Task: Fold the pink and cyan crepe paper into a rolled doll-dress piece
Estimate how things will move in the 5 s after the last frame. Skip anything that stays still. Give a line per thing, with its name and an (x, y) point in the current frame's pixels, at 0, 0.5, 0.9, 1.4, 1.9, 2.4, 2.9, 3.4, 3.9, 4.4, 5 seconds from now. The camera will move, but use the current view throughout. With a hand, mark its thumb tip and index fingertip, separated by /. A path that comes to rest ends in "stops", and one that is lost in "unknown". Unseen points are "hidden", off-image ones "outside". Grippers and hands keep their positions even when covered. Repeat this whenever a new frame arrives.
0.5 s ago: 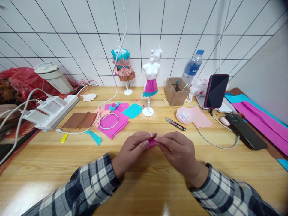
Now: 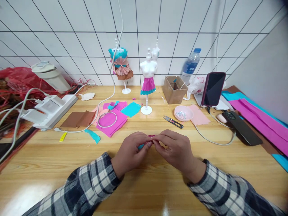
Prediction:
left hand: (151, 143)/(155, 143) (150, 145)/(150, 148) (149, 145)/(149, 151) (150, 144)/(152, 146) (150, 143)/(151, 147) (148, 144)/(153, 145) (149, 144)/(150, 151) (148, 145)/(155, 144) (143, 144)/(151, 138) (145, 144)/(151, 141) (149, 146)/(153, 145)
right hand: (156, 140)/(153, 140) (153, 144)/(150, 144) (153, 145)/(151, 145) (153, 142)/(151, 142) (153, 143)/(150, 142) (153, 143)/(149, 142) (153, 143)/(151, 143) (174, 115)/(174, 119) (180, 79)/(176, 79) (161, 135)/(157, 132) (153, 142)/(152, 142)

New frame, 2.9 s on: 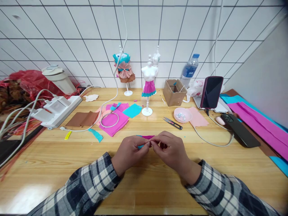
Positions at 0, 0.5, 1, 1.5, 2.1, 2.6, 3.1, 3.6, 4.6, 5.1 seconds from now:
pleated pink and cyan crepe paper: (146, 139) (146, 138) (144, 141) (145, 140) (147, 137) (147, 141) (148, 138) (149, 139) (146, 145) (143, 146)
left hand: (149, 143)/(149, 150) (148, 144)/(154, 143) (144, 143)/(151, 137) (145, 143)/(151, 140) (149, 145)/(153, 144) (151, 145)/(156, 138) (152, 150)/(156, 140) (152, 136)/(150, 135) (150, 141)/(150, 145) (152, 142)/(153, 143)
right hand: (153, 142)/(151, 143) (172, 116)/(173, 120) (180, 82)/(176, 83) (160, 135)/(156, 132) (153, 141)/(152, 141) (155, 139)/(151, 137) (157, 137)/(156, 140) (160, 135)/(154, 134) (160, 143)/(153, 144) (160, 142)/(153, 142)

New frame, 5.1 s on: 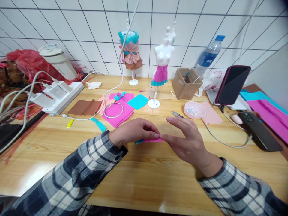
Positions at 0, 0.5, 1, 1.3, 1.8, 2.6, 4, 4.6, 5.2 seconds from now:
pleated pink and cyan crepe paper: (150, 140) (152, 138) (156, 136) (157, 137) (158, 137) (156, 137) (157, 138) (156, 138) (155, 128)
left hand: (161, 138)/(160, 138) (160, 136)/(161, 136) (161, 135)/(160, 136) (160, 135)/(160, 136) (159, 135)/(160, 134) (152, 133)/(153, 135) (151, 144)/(155, 139) (148, 146)/(151, 140) (156, 134)/(156, 122)
right hand: (169, 138)/(162, 138) (170, 138)/(161, 136) (166, 135)/(162, 131) (164, 134)/(162, 134) (166, 134)/(165, 135) (166, 134)/(162, 133) (171, 137)/(159, 135) (171, 132)/(161, 128) (168, 129)/(167, 130)

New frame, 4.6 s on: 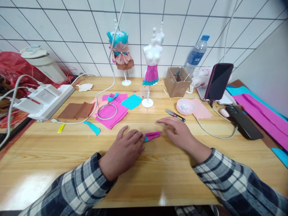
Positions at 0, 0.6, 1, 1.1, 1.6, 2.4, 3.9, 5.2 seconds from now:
pleated pink and cyan crepe paper: (151, 136) (149, 126) (151, 125) (151, 126) (152, 130) stops
left hand: (144, 145)/(146, 138) (150, 132)/(150, 120) (146, 126)/(147, 127) (146, 126)/(147, 127) (146, 130)/(148, 133) (148, 132)/(150, 133) (145, 127)/(144, 127) (146, 127)/(148, 129)
right hand: (165, 130)/(156, 126) (162, 126)/(161, 128) (159, 128)/(157, 122) (159, 128)/(156, 125) (157, 132)/(156, 132) (159, 131)/(157, 132) (161, 128)/(159, 130) (160, 128)/(157, 127)

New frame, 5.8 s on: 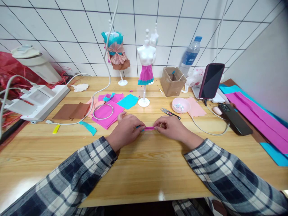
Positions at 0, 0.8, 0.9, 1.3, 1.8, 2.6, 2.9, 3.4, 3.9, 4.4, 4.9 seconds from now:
left hand: (143, 127)/(144, 129) (145, 131)/(146, 132) (143, 130)/(145, 132) (143, 129)/(144, 129) (140, 129)/(141, 130) (140, 129)/(142, 132) (141, 130)/(142, 133) (138, 138)/(145, 135) (140, 131)/(143, 132) (144, 132)/(143, 128) (140, 128)/(143, 128)
right hand: (156, 128)/(153, 126) (150, 132)/(150, 132) (150, 132)/(148, 128) (154, 128)/(153, 130) (154, 128)/(151, 124) (157, 128)/(157, 130) (157, 129)/(158, 132) (167, 131)/(156, 132) (163, 128)/(156, 119) (159, 125)/(153, 122) (155, 127)/(154, 127)

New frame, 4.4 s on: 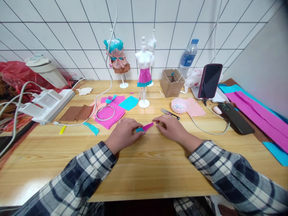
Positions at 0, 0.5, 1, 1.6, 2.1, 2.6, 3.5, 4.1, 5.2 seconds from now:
thin white tape roll: (105, 113) (105, 113) (105, 113) (106, 113) (137, 111) (141, 119) (151, 134) (103, 104) (110, 108)
left hand: (143, 131)/(143, 128) (140, 128)/(143, 128) (123, 117)/(125, 115) (102, 121)/(105, 121) (139, 122)/(138, 118) (146, 129)/(145, 124) (149, 143)/(144, 149) (111, 111)/(111, 111) (147, 128)/(148, 132)
right hand: (158, 125)/(153, 122) (155, 127)/(154, 127) (161, 122)/(158, 120) (165, 119)/(161, 118) (148, 127)/(145, 113) (148, 125)/(147, 122) (153, 143)/(150, 149) (153, 124)/(153, 127) (151, 124)/(151, 119)

